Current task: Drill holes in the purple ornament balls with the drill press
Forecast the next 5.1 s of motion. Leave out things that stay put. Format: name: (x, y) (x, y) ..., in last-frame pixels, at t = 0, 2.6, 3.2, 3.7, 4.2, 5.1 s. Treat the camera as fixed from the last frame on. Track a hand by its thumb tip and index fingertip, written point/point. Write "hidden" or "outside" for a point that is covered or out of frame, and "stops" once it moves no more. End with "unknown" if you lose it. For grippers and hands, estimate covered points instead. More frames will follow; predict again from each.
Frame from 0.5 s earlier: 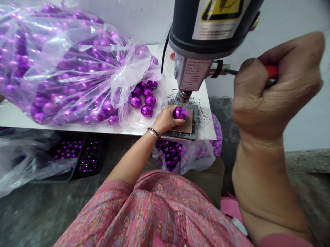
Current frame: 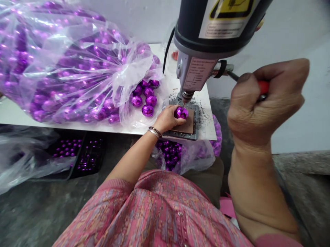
shiny purple ornament ball: (181, 113) (135, 112) (136, 115) stops
drill press lever with red knob: (258, 86) (281, 3) stops
left hand: (184, 121)/(182, 109) (142, 116)/(130, 103) (148, 121)/(143, 112) (146, 122)/(143, 113) (146, 126)/(143, 116) (165, 165)/(165, 160)
right hand: (254, 77)/(245, 82) (247, 46)/(236, 53) (265, 13)/(253, 19) unknown

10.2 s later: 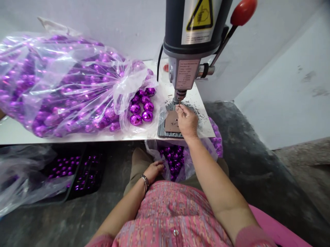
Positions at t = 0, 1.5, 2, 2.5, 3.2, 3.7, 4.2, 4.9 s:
left hand: (166, 165)/(165, 162) (165, 165)/(165, 162) (166, 164)/(165, 161) (168, 168)/(168, 166) (134, 127)/(134, 123) (143, 121)/(137, 115) (141, 123)/(132, 112) (172, 105)/(172, 102)
right hand: (175, 107)/(175, 106) (176, 109)/(173, 109) (176, 107)/(173, 110) (180, 106)/(176, 109) (176, 167)/(179, 167) (183, 175)/(185, 173) unknown

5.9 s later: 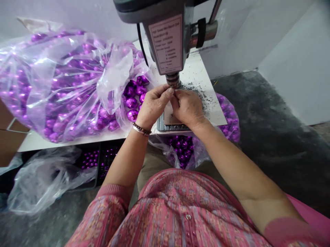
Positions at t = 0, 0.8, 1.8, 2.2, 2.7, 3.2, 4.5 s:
left hand: (174, 90)/(175, 89) (176, 89)/(177, 89) (164, 102)/(169, 98) (165, 103)/(169, 97) (176, 90)/(179, 87) (176, 91)/(177, 90) (163, 122)/(161, 118)
right hand: (168, 93)/(174, 98) (170, 93)/(174, 97) (170, 100)/(173, 95) (169, 96)/(169, 87) (170, 94)/(172, 96) (173, 95)/(174, 96) (169, 95)/(169, 92)

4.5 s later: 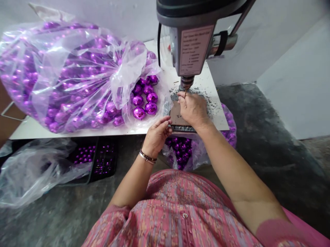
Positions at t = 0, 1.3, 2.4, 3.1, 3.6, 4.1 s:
shiny purple ornament ball: (139, 113) (139, 113) (139, 113) (141, 111) (140, 121) (152, 114)
left hand: (171, 121)/(169, 117) (174, 136)/(174, 132) (166, 133)/(167, 129) (146, 112)/(140, 107) (143, 120)/(138, 114) (158, 115)/(148, 106)
right hand: (179, 96)/(177, 94) (178, 97)/(180, 100) (183, 103)/(184, 100) (197, 129)/(194, 127) (198, 128)/(195, 127) (234, 71)/(223, 77)

